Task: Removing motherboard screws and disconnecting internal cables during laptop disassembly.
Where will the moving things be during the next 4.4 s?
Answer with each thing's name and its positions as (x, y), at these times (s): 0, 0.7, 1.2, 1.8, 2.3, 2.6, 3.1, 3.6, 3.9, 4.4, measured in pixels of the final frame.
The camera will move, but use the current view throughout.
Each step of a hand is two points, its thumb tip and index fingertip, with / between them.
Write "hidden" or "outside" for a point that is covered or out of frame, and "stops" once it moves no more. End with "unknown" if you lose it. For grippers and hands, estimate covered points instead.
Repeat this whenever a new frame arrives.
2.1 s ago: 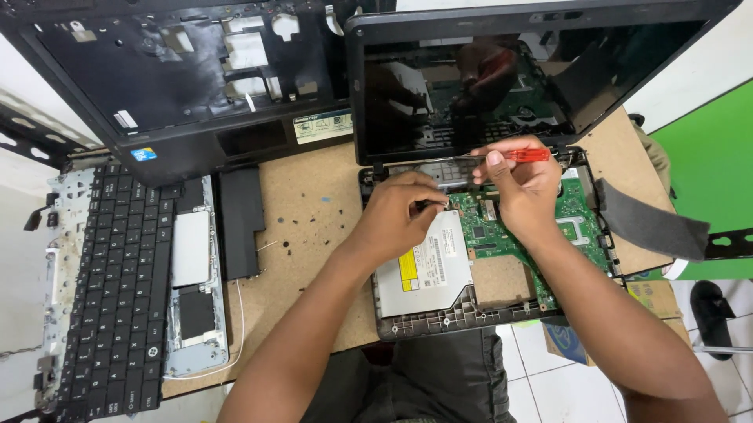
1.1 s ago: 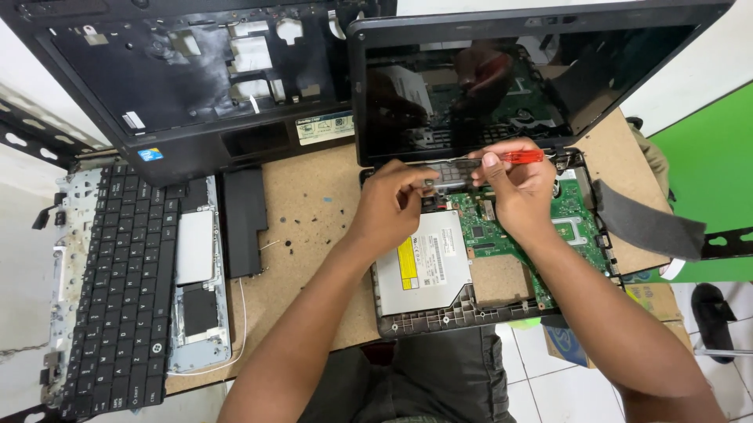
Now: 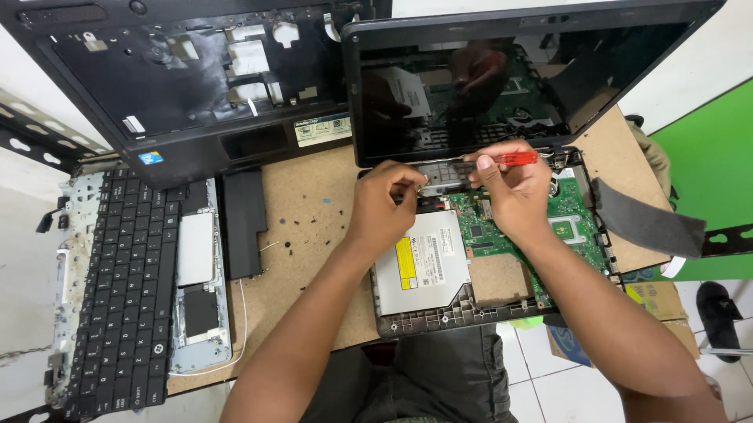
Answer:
red-handled screwdriver: (501, 159) (499, 160) (499, 160) (498, 160) (498, 161) (497, 161) (491, 163) (480, 164) stops
left hand: (414, 189)/(426, 183) (418, 196)/(432, 186) (421, 203)/(433, 194) (409, 197)/(423, 181) (416, 187)/(424, 182) (418, 184)/(432, 187) (419, 187)/(434, 185) stops
right hand: (482, 155)/(480, 153) (481, 156)/(481, 154) (480, 157)/(481, 154) (479, 157)/(479, 155) (479, 157)/(477, 155) (478, 157)/(478, 155) (473, 159)/(474, 158) (465, 163)/(464, 162) stops

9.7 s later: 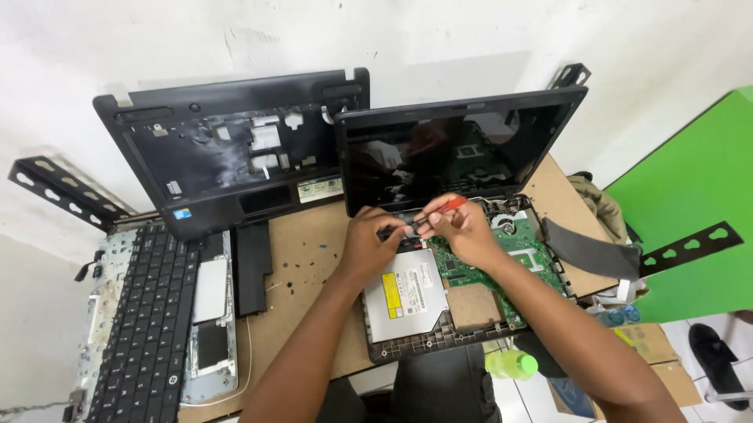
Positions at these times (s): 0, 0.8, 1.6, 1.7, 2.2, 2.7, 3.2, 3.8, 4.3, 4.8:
red-handled screwdriver: (438, 211) (431, 205) (435, 207) (435, 208) (443, 200) (451, 193) (449, 195) (444, 200) (441, 200) (437, 203)
left hand: (406, 230)/(406, 227) (404, 226)/(402, 223) (410, 229)/(404, 231) (410, 229)/(404, 231) (414, 234)/(404, 226) (398, 237)/(410, 226) (398, 232)/(403, 226) (409, 242)/(408, 230) (401, 234)/(410, 228) (403, 245)/(409, 230)
right hand: (431, 213)/(425, 210) (423, 209)/(418, 205) (427, 212)/(422, 207) (427, 211)/(422, 208) (435, 201)/(429, 198) (445, 192)/(439, 191) (439, 195)/(436, 193) (433, 200)/(430, 198) (432, 202)/(428, 200) (429, 204)/(425, 203)

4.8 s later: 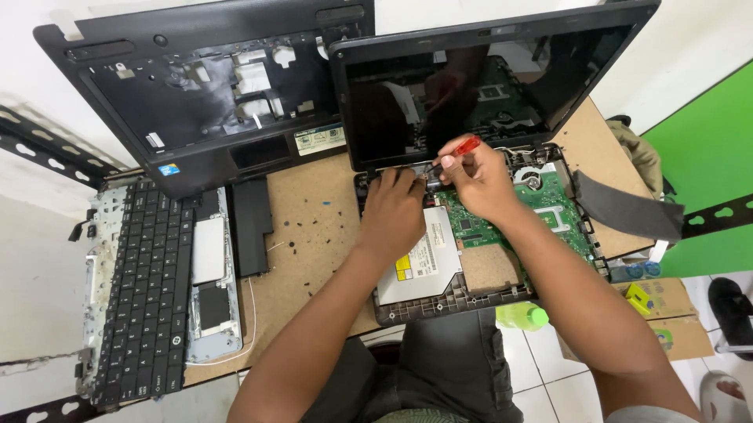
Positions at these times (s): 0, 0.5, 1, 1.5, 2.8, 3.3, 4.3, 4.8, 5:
red-handled screwdriver: (454, 154) (453, 157) (446, 160) (440, 157) (438, 148) (439, 138) (442, 139) stops
left hand: (415, 202)/(421, 185) (411, 200)/(422, 184) (412, 195)/(421, 185) (410, 185)/(418, 180) (453, 143)/(450, 152) (453, 142)/(442, 142) (444, 139)/(445, 141) (442, 139)/(443, 139) (449, 140)/(441, 139)
right hand: (444, 155)/(440, 154) (441, 161)/(436, 159) (435, 164)/(430, 163) (426, 164)/(437, 161) (435, 160)/(437, 164) (443, 162)/(446, 177) (433, 159)/(431, 167) (436, 159)/(436, 173) (437, 164)/(440, 172)

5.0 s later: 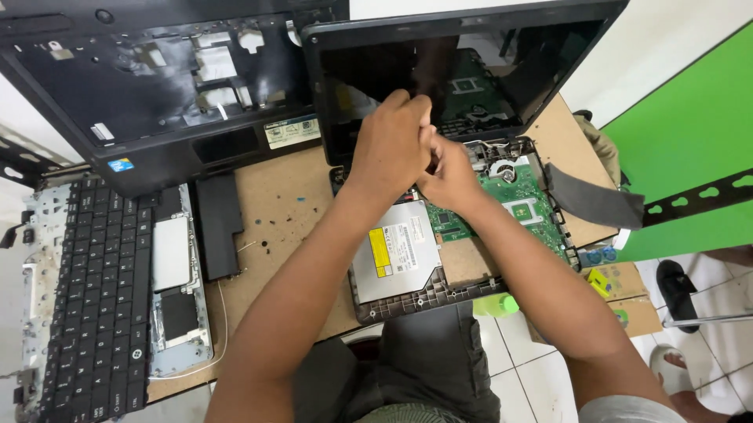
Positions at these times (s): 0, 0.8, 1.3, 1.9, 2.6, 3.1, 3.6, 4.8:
left hand: (428, 131)/(419, 130) (437, 134)/(425, 134) (435, 138)/(430, 138) (420, 132)/(416, 139) (425, 136)/(418, 148) (428, 132)/(422, 130) (422, 129)/(412, 137) (430, 135)/(424, 137)

